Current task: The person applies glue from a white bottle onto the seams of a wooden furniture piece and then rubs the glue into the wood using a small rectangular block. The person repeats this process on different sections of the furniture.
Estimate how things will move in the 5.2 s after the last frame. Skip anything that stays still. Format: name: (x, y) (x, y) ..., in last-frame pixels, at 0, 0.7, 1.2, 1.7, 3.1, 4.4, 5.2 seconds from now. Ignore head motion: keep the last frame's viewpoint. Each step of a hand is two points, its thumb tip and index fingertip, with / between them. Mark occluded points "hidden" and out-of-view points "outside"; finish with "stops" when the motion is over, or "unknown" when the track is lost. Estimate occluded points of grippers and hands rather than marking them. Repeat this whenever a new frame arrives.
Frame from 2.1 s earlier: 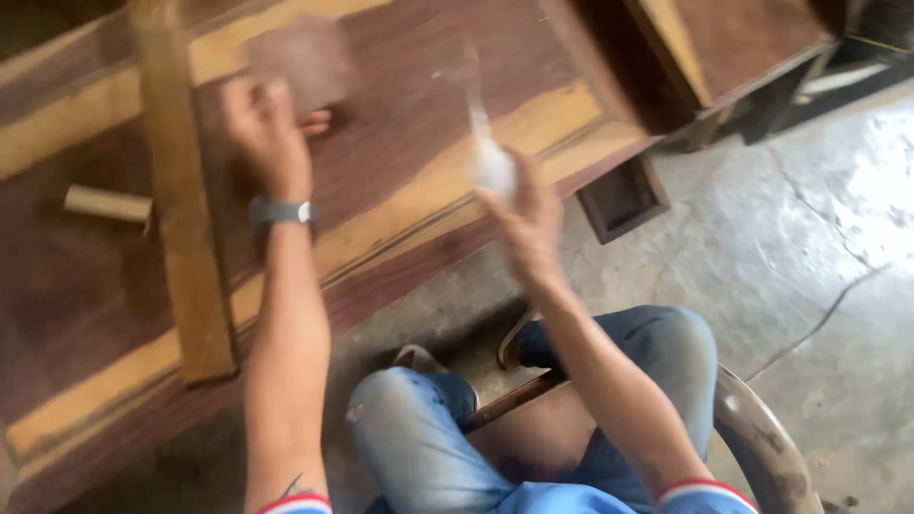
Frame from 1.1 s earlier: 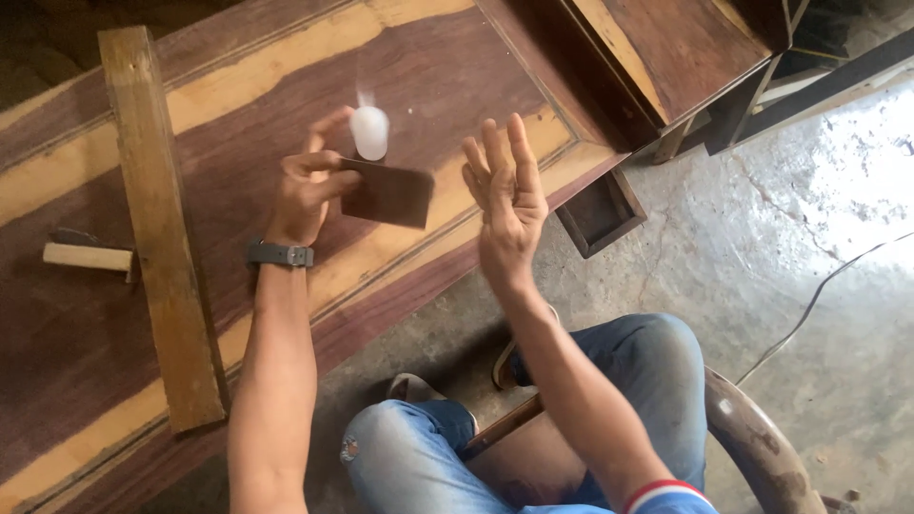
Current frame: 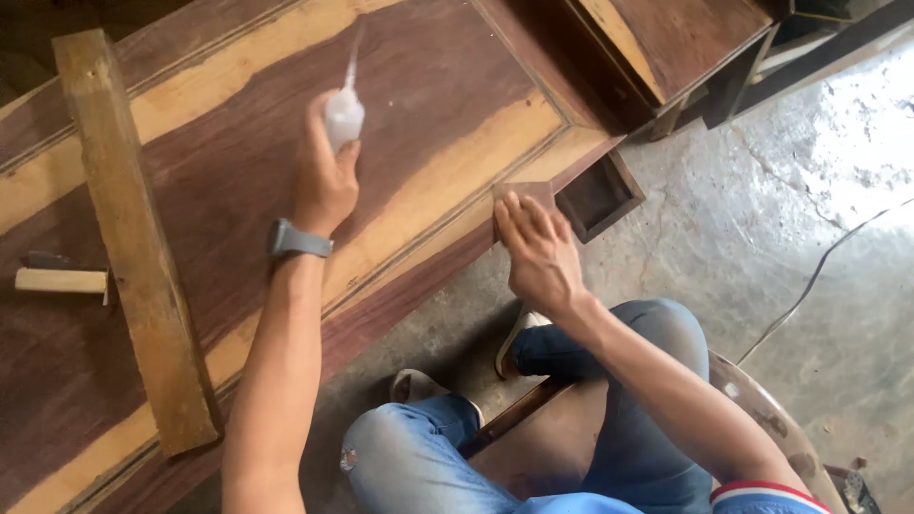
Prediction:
white glue bottle with thin nozzle: (343, 117) (337, 130) (329, 123) (329, 125) (325, 122) (271, 55) (287, 45)
brown rectangular sanding block: (523, 207) (560, 182) (571, 141) (569, 169) (516, 53) outside outside
left hand: (354, 138)/(331, 93) (353, 143)/(317, 106) (348, 141)/(315, 109) (347, 137)/(314, 106) (347, 133)/(310, 105) (302, 65)/(244, 42) (321, 71)/(276, 51)
right hand: (554, 240)/(504, 197) (540, 185)/(539, 153) (546, 161)/(544, 128) (548, 179)/(549, 149) (500, 72)/(509, 37) (461, 19)/outside outside

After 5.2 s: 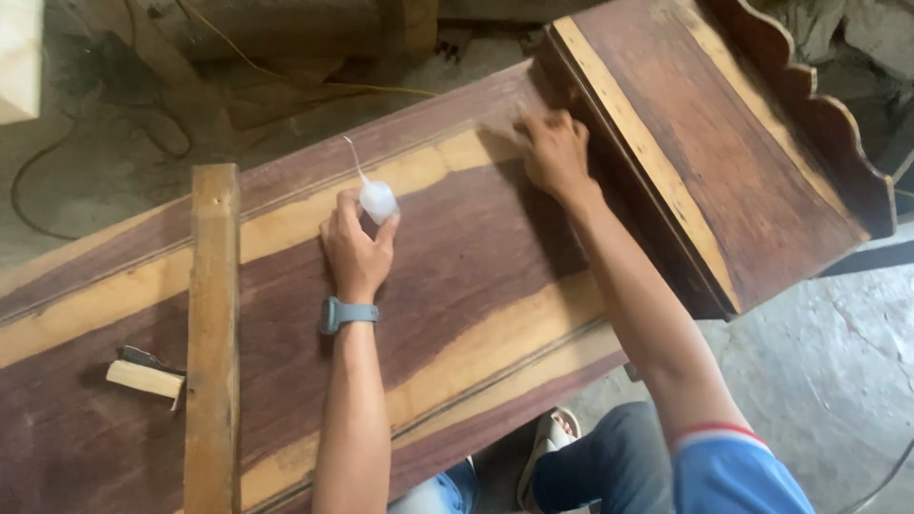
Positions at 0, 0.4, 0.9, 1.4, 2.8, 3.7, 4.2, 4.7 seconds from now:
brown rectangular sanding block: (526, 133) (523, 118) (522, 154) (523, 126) (517, 106) (480, 147) (472, 187) (453, 140)
right hand: (520, 152)/(522, 135) (507, 125)/(516, 119) (529, 169)/(526, 146) (527, 148)/(527, 131) (532, 123)/(518, 93) (458, 181)/(451, 156) (465, 199)/(449, 177) (443, 169)/(434, 144)

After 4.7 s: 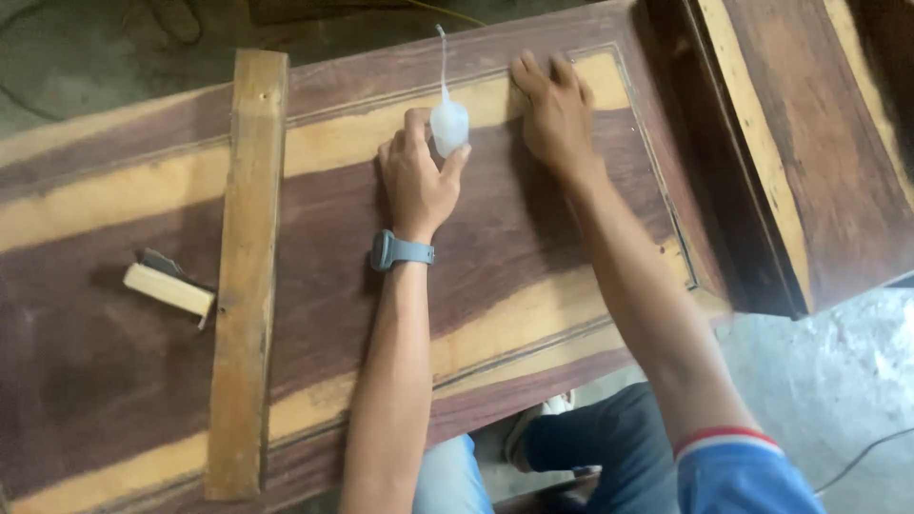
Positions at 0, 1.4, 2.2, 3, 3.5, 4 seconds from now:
white glue bottle with thin nozzle: (448, 126) (445, 123) (426, 126) stops
brown rectangular sanding block: (540, 79) (549, 143) (603, 199) (576, 234) (513, 178) (516, 156)
left hand: (467, 155)/(434, 127) (459, 153)/(424, 126) (601, 239)/(615, 167) (568, 233)/(554, 198) (525, 177)/(538, 146) (529, 150)/(539, 121)
right hand: (521, 111)/(515, 80) (530, 175)/(524, 140) (660, 174)/(608, 158) (582, 254)/(583, 231) (633, 235)/(640, 206) (679, 243)/(678, 217)

